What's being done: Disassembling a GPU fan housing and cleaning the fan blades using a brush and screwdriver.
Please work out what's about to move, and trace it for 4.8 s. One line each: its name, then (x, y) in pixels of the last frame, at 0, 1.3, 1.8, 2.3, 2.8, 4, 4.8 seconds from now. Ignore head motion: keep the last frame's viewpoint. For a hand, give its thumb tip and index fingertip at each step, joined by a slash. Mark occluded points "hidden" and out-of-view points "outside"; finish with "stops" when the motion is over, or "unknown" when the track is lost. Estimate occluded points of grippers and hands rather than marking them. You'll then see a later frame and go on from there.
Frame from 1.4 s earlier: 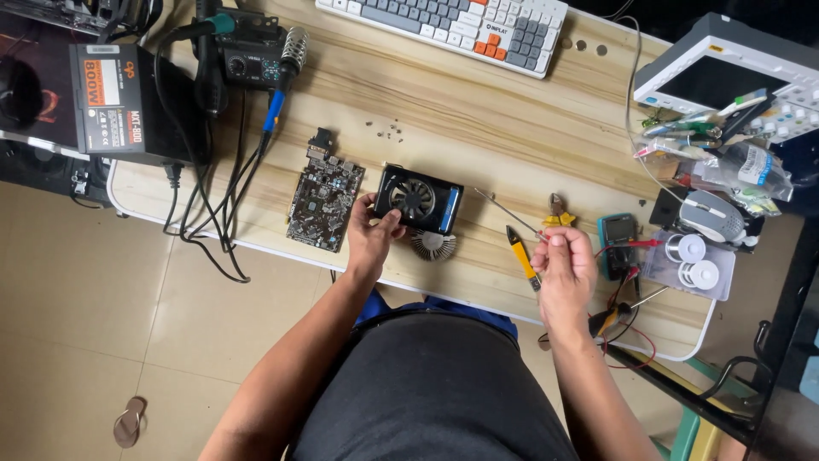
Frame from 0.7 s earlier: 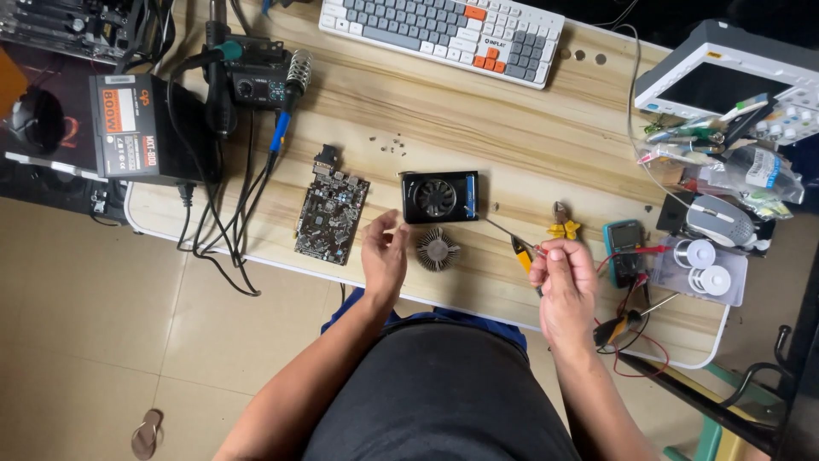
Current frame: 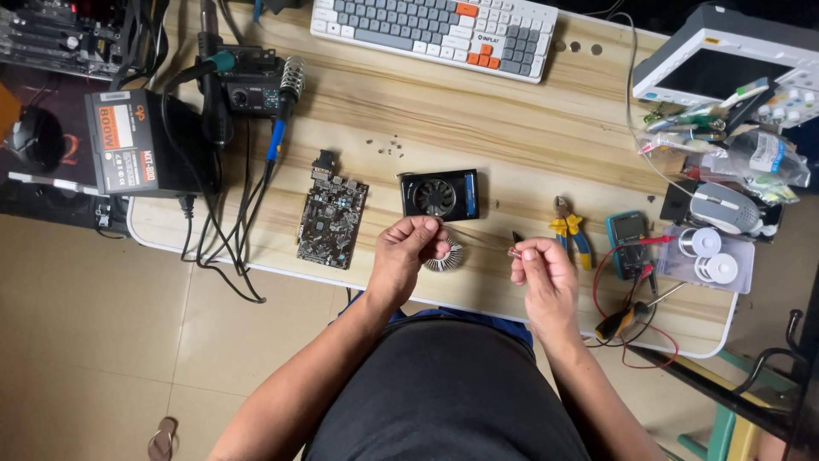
round finned metal heatsink: (442, 250) (442, 250) (441, 252) (451, 255) (436, 256) (456, 266) (436, 259)
red-handled screwdriver: (496, 247) (507, 273) (501, 272) stops
left hand: (434, 221)/(440, 222) (385, 147)/(385, 150) (449, 289)/(438, 233) (458, 277)/(450, 241) (400, 247)/(447, 241) (467, 302)/(437, 229) (446, 296)/(438, 233)
right hand: (530, 250)/(519, 249) (513, 292)/(520, 284) (504, 292)/(515, 286) stops

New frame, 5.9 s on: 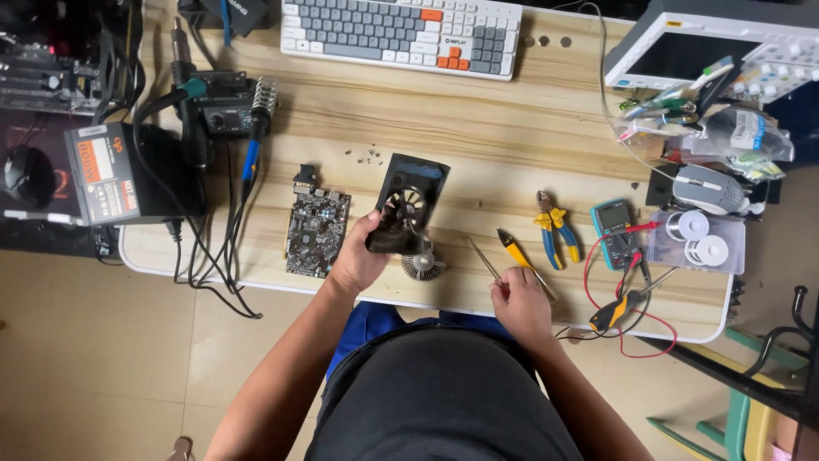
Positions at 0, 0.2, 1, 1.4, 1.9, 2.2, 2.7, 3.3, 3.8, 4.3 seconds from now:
black fan housing with blue label: (408, 204) (409, 213) (461, 234) (455, 240) (452, 240) (457, 238) (479, 231) (453, 190) (435, 185) (435, 185)
small black fan with white hub: (406, 209) (407, 221) (451, 239) (442, 248) (435, 253) (425, 242) (388, 229) (379, 251) (367, 268) (359, 282)
left hand: (378, 211)/(404, 201) (375, 216)/(413, 205) (455, 264)/(438, 227) (454, 268)/(436, 233) (426, 260)/(424, 236) (414, 246)/(417, 228) (376, 235)/(380, 226) (369, 254)/(375, 241) (352, 262)/(366, 255) (357, 278)/(361, 273)
right hand: (492, 288)/(507, 282) (498, 283)/(513, 276) (468, 234)/(469, 225) (463, 252)/(466, 244) (453, 260)/(460, 252) (462, 256)/(465, 251) (497, 240)/(499, 228) (473, 197)/(480, 191) (466, 203)/(477, 197) (479, 336)/(477, 333)

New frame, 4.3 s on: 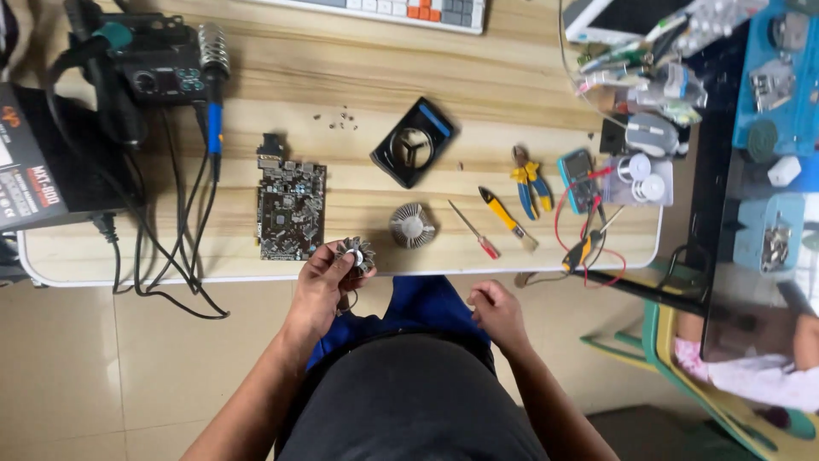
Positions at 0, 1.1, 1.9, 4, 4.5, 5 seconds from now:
small black fan with white hub: (354, 257) (436, 333) (398, 368) hidden (346, 333) (395, 326)
yellow-handled paintbrush: (507, 219) (541, 298) (472, 361) (499, 199) stops
white and green toothbrush: (665, 24) hidden hidden (655, 21) (684, 19) (795, 170)
left hand: (351, 254)/(352, 248) (437, 334)/(432, 321) (399, 370)/(398, 358) unknown
right hand: (473, 293)/(469, 291) (517, 297)/(516, 289) (458, 347)/(459, 342) (667, 20)/outside outside (774, 186)/(761, 182)

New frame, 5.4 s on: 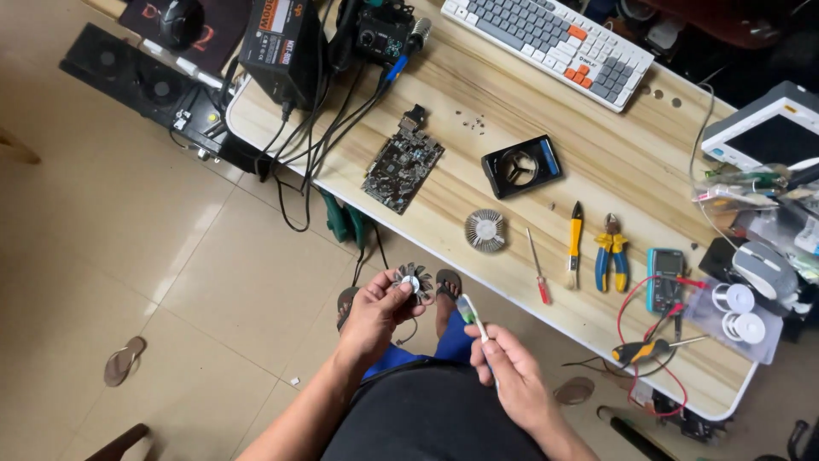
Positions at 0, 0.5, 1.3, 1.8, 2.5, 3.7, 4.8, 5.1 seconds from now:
small black fan with white hub: (411, 284) (396, 296) (401, 301) (401, 308) (394, 308) (406, 315) (419, 326) (418, 327)
white and green toothbrush: (482, 333) (432, 305) (436, 308) (442, 324) (449, 331) (439, 317) (450, 307) (455, 306)
left hand: (412, 284)/(412, 278) (396, 295)/(397, 297) (400, 301)/(400, 303) (402, 306)/(400, 307) (395, 307)/(397, 307) (401, 315)/(403, 308) (419, 326)/(418, 317) (420, 326)/(419, 318)
right hand: (494, 337)/(472, 324) (459, 324)/(447, 294) (457, 323)/(445, 297) (462, 340)/(449, 313) (464, 347)/(450, 322) (458, 331)/(442, 313) (437, 326)/(438, 329) (439, 325)/(440, 331)

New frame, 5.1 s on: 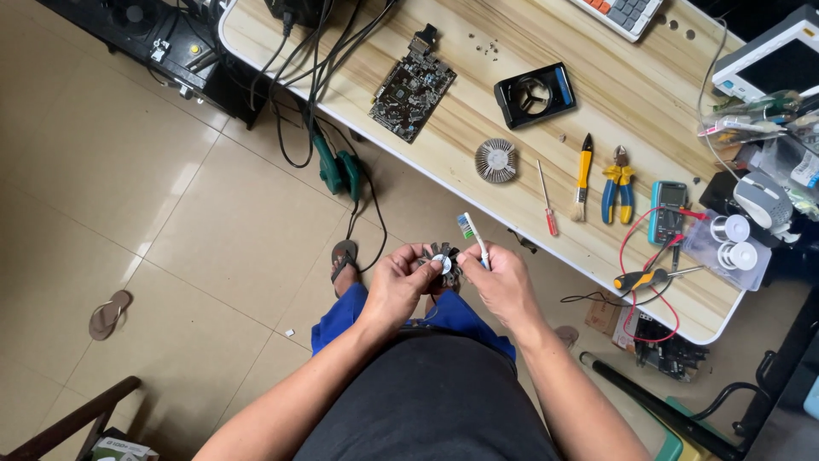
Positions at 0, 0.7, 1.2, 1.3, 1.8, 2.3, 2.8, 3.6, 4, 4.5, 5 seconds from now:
small black fan with white hub: (440, 264) (441, 264) (445, 268) (443, 273) (438, 271) (440, 267) (430, 261) (424, 258) stops
white and green toothbrush: (480, 243) (499, 267) (493, 268) (515, 266) (505, 267) (477, 280) (483, 285) (466, 269) (490, 273) (465, 268) (468, 268)
left hand: (442, 262)/(441, 255) (438, 260)/(441, 254) (440, 266)/(445, 258) (442, 267)/(447, 259) (436, 268)/(440, 259) (438, 262)/(438, 256) (429, 255)/(428, 255) (422, 255)/(418, 259) (413, 253)/(409, 258) (414, 251)/(409, 256) (418, 252)/(415, 254)
right hand: (462, 262)/(463, 269) (505, 279)/(491, 280) (505, 280)/(499, 272) (514, 276)/(506, 270) (513, 280)/(505, 275) (486, 292)/(482, 287) (490, 295)/(486, 287) (475, 281)/(471, 272) (490, 279)/(485, 270) (473, 280)/(468, 273) (475, 280)/(471, 274)

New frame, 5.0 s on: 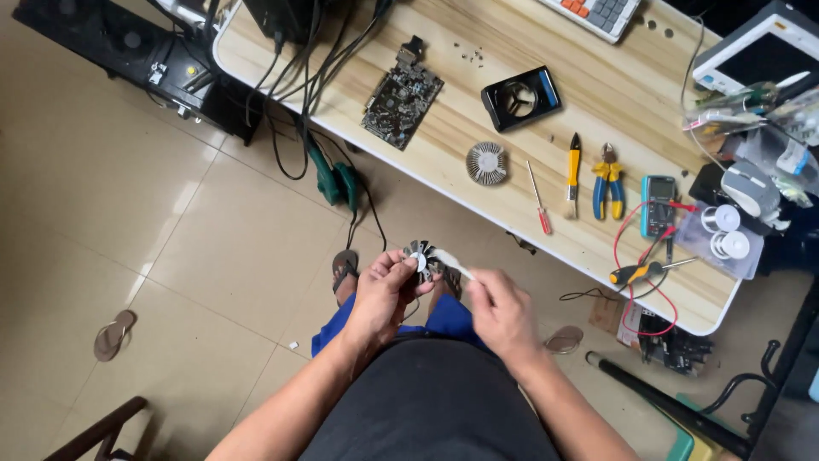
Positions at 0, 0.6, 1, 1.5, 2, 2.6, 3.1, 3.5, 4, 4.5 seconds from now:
white and green toothbrush: (465, 271) (458, 280) (460, 283) (483, 287) (460, 257) (469, 278) (449, 270) (469, 275) (453, 265) (447, 266)
right hand: (472, 283)/(468, 277) (467, 288)/(462, 283) (472, 292)/(464, 287) (488, 294)/(484, 287) (453, 268)/(449, 272) (481, 287)/(476, 278) (467, 277)/(459, 268) (476, 279)/(468, 271) (467, 274)/(460, 265) (460, 273)/(452, 266)

